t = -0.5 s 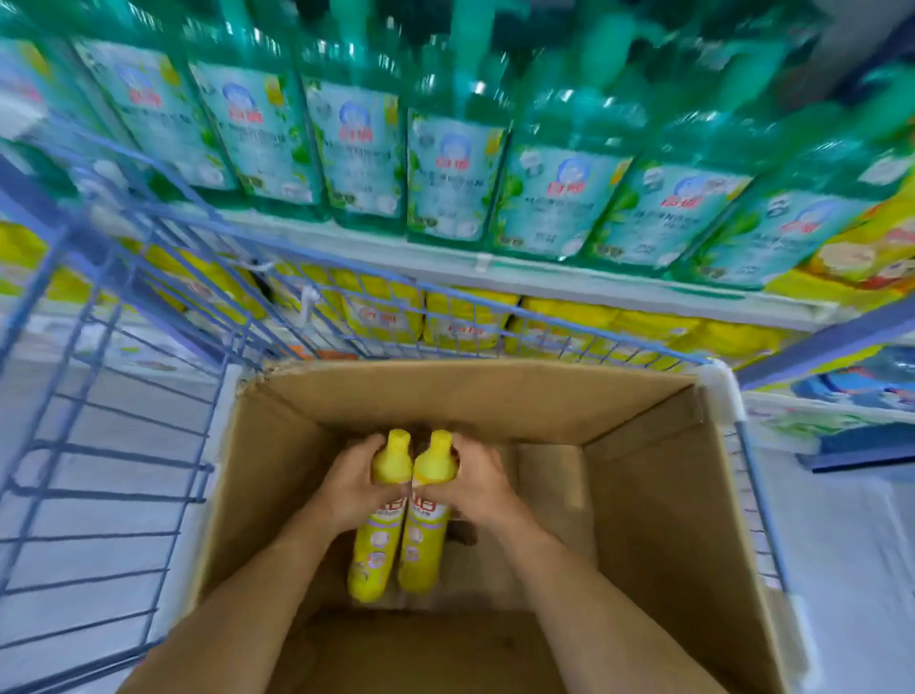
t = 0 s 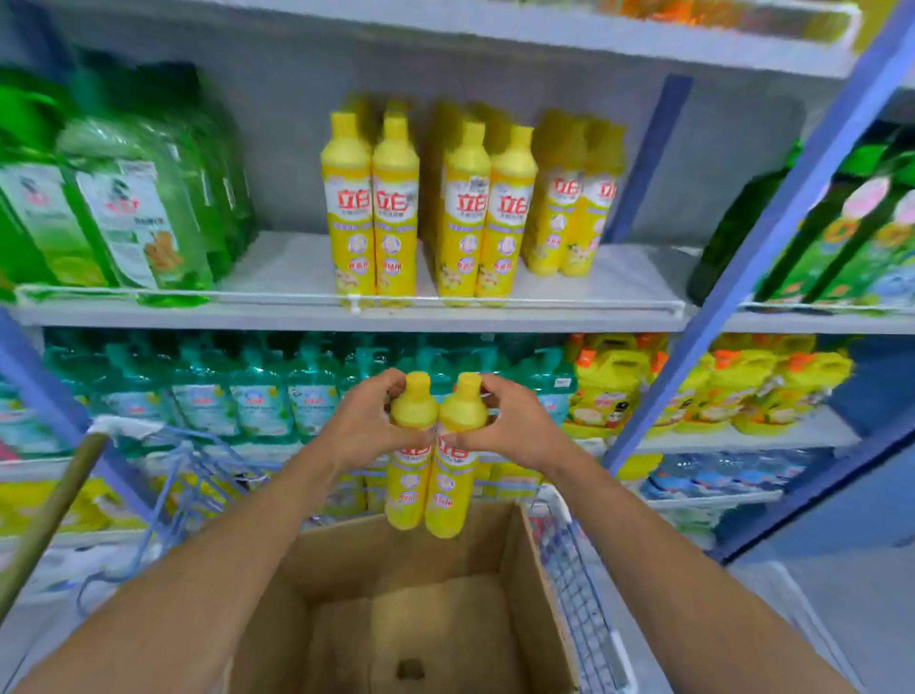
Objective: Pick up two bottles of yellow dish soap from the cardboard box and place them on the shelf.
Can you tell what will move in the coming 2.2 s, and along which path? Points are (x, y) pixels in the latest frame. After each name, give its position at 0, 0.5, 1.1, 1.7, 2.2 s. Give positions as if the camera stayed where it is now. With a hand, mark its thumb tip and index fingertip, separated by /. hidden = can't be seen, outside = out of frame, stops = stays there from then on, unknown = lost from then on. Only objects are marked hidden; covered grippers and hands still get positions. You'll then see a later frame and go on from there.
pair of yellow dish soap bottles: (432, 455) (616, 228) (610, 218) (598, 217) (597, 215)
left hand: (438, 434)/(418, 396) (634, 190)/(591, 157) (622, 192)/(587, 161) (596, 227)/(571, 201) (595, 224)/(567, 201)
right hand: (453, 436)/(470, 396) (634, 206)/(644, 161) (625, 202)/(631, 162) (611, 201)/(620, 184) (610, 200)/(622, 187)

